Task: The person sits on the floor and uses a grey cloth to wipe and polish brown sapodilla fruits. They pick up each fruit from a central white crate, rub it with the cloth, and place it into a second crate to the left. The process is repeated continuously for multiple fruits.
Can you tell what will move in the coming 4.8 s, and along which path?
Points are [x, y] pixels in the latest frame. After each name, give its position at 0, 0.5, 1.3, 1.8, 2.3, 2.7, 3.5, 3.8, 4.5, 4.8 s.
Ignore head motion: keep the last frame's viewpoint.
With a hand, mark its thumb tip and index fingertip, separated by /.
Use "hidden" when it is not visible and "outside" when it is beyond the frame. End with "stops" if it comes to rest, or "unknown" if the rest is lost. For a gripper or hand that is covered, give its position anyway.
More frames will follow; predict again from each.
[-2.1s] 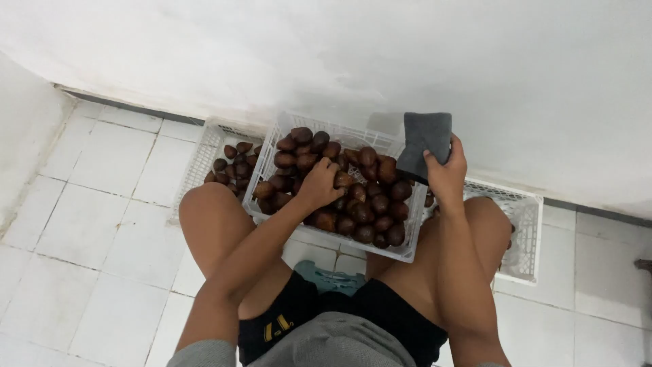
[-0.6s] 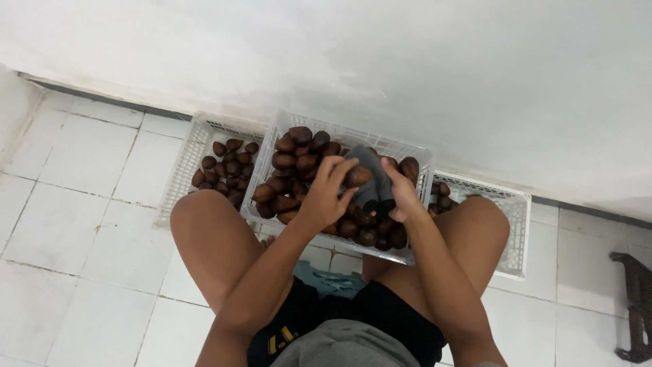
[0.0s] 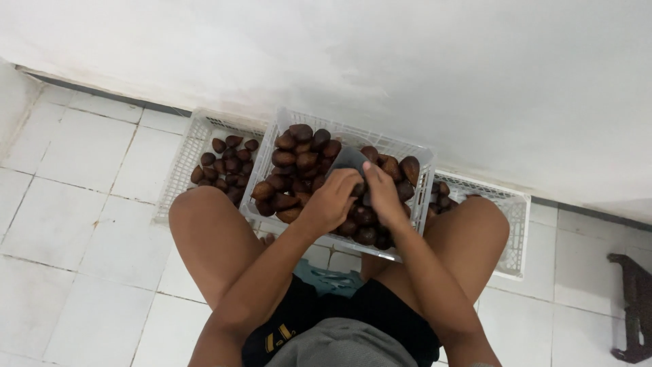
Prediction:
grey cloth: [349, 163] [381, 161] [365, 161] [354, 174] [373, 172] [359, 172] [364, 172] [367, 167] [380, 169] [382, 171]
brown fruit: [357, 187] [345, 168] [364, 178] [346, 186] [362, 172] [352, 186] [354, 187] [363, 183] [361, 179] [359, 176]
left hand: [356, 192]/[364, 177] [352, 177]/[337, 159] [359, 189]/[361, 170] [353, 191]/[353, 185] [359, 176]/[356, 164] [360, 188]/[358, 182] [353, 189]/[356, 181] [355, 192]/[363, 178] [356, 188]/[359, 169] [352, 181]/[354, 167]
right hand: [364, 161]/[359, 160] [408, 155]/[385, 154] [389, 162]/[368, 162] [355, 181]/[356, 158] [390, 154]/[371, 163] [364, 174]/[359, 159] [374, 185]/[369, 157] [390, 163]/[369, 164] [404, 162]/[385, 155] [403, 163]/[392, 148]

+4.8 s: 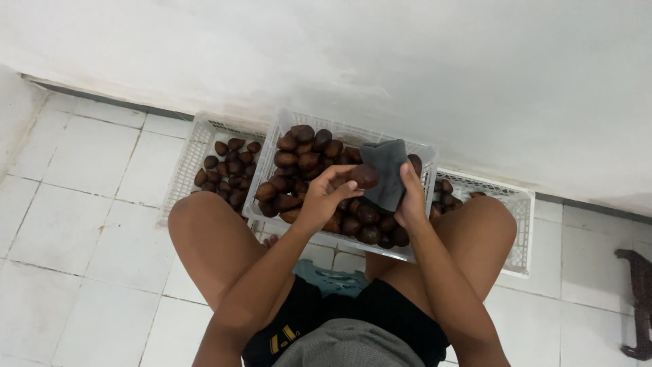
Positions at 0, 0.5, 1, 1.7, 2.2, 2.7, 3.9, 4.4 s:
grey cloth: [385, 171] [372, 176] [372, 182] [372, 179] [377, 181] [381, 176] [377, 180] [372, 184]
brown fruit: [363, 176] [362, 178] [363, 189] [360, 189] [366, 190] [370, 185] [367, 183] [362, 197]
left hand: [355, 182]/[358, 167] [351, 177]/[356, 175] [361, 192]/[350, 182] [352, 179]/[350, 187] [360, 187]/[359, 193] [365, 192]/[361, 175] [362, 188]/[360, 178] [355, 185]/[353, 202]
right hand: [406, 163]/[395, 148] [387, 174]/[383, 153] [385, 172]/[375, 161] [358, 202]/[367, 167] [373, 186]/[374, 168] [381, 169]/[380, 160] [368, 190]/[374, 172] [353, 208]/[364, 176]

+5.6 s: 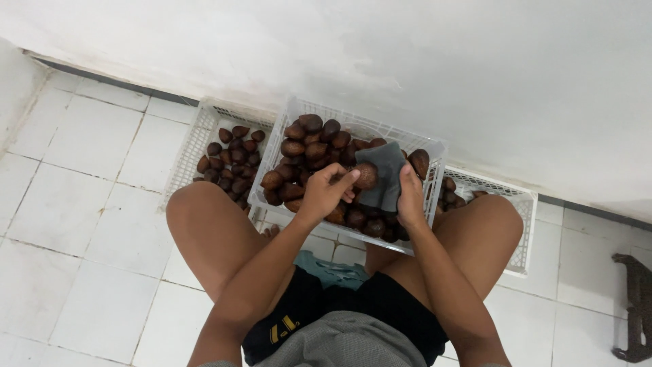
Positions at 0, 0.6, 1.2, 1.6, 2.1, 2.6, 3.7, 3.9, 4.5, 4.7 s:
grey cloth: [382, 174] [381, 177] [378, 176] [382, 176] [382, 177] [375, 181] [213, 216] [208, 211] [240, 195] [241, 189]
brown fruit: [365, 175] [359, 178] [368, 179] [371, 174] [370, 176] [356, 186] [213, 205] [211, 202] [212, 165] [213, 157]
left hand: [356, 173]/[351, 184] [350, 173]/[347, 188] [355, 180]/[359, 196] [356, 187]/[358, 193] [354, 188]/[355, 194] [363, 197]/[357, 172] [177, 219]/[163, 202] [123, 202]/[112, 191] [81, 177]/[87, 168] [83, 176]/[90, 166]
right hand: [408, 166]/[397, 151] [407, 170]/[392, 155] [372, 186]/[381, 161] [377, 182]/[387, 158] [374, 184]/[386, 162] [371, 181]/[376, 165] [209, 195]/[206, 201] [197, 184]/[207, 201] [244, 178]/[242, 189] [244, 169]/[243, 180]

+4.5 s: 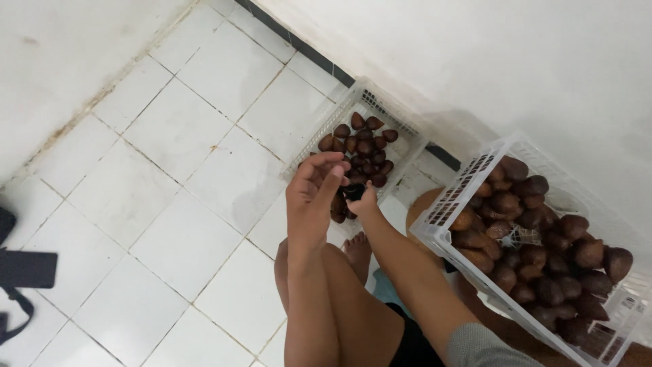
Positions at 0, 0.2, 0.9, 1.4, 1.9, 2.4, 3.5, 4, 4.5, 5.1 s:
grey cloth: [354, 190] [358, 184] [373, 169] [370, 147] [438, 175] [570, 266] outside outside outside [648, 275]
brown fruit: [356, 157] [356, 147] [355, 113] stops
brown fruit: hidden hidden hidden hidden hidden hidden hidden [543, 243] [627, 278] [595, 248]
left hand: [336, 167]/[338, 156] [338, 166]/[342, 155] [355, 161]/[356, 151] [360, 160]/[350, 147] [436, 155]/[431, 138] [582, 240]/[570, 234] [493, 243]/[494, 224] [550, 256]/[552, 245] [624, 292]/[644, 258] [596, 264]/[600, 228]
right hand: [367, 176]/[356, 184] [372, 167]/[361, 175] [375, 160]/[370, 171] [386, 141]/[372, 136] [460, 180]/[468, 160] [619, 253]/[582, 229] outside outside outside outside

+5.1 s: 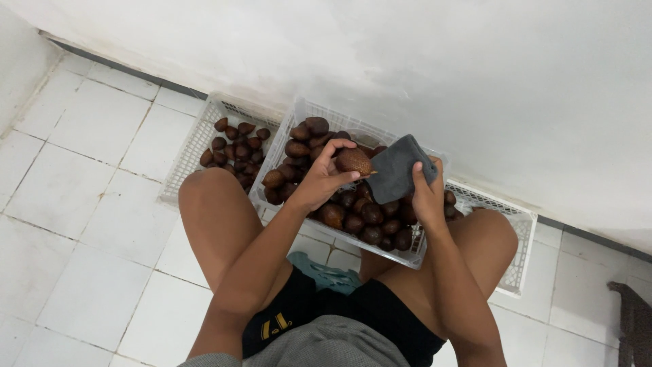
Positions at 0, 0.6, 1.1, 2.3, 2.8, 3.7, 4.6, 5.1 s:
grey cloth: [398, 169] [411, 164] [377, 175] [397, 169] [367, 183] [383, 190] [405, 173] [399, 172]
brown fruit: [354, 162] [362, 169] [362, 190] [366, 177] [352, 183] [367, 189] [370, 178] [364, 174]
left hand: [357, 174]/[353, 145] [363, 179]/[362, 157] [373, 199]/[377, 178] [367, 177]/[371, 156] [366, 185]/[371, 165] [372, 195]/[372, 183] [369, 184]/[380, 161] [366, 183]/[366, 167]
right hand: [419, 160]/[414, 164] [419, 180]/[435, 152] [372, 177]/[373, 162] [409, 156]/[402, 151] [355, 204]/[366, 161] [387, 165]/[376, 184] [398, 181]/[406, 167] [393, 177]/[399, 163]

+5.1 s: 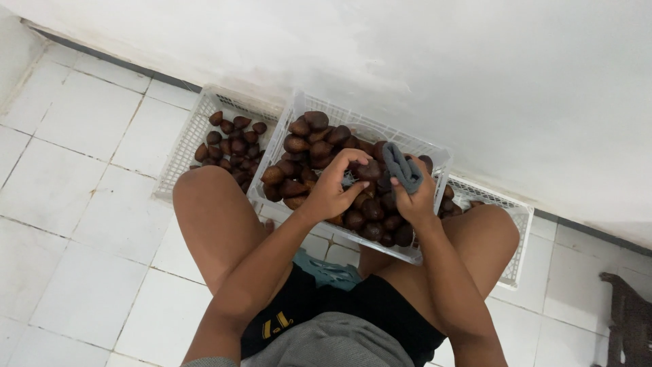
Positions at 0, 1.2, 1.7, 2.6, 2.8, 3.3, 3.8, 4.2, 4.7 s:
grey cloth: [401, 167] [399, 186] [381, 183] [386, 175] [398, 169] [392, 180] [400, 193] [403, 178] [384, 177]
brown fruit: [366, 170] [357, 158] [356, 160] [360, 161] [354, 154] [366, 177] [376, 180] [381, 176] [357, 167]
left hand: [368, 178]/[368, 163] [358, 162]/[353, 138] [359, 166]/[355, 145] [361, 172]/[358, 150] [353, 164]/[343, 147] [360, 184]/[368, 165] [366, 182]/[382, 175] [382, 193]/[380, 160] [363, 170]/[355, 156]
right hand: [395, 173]/[401, 158] [395, 183]/[389, 170] [378, 188]/[370, 166] [378, 180]/[379, 150] [387, 175]/[393, 150] [388, 186]/[379, 160] [391, 173]/[384, 175] [391, 161]/[400, 159] [383, 203]/[385, 161]

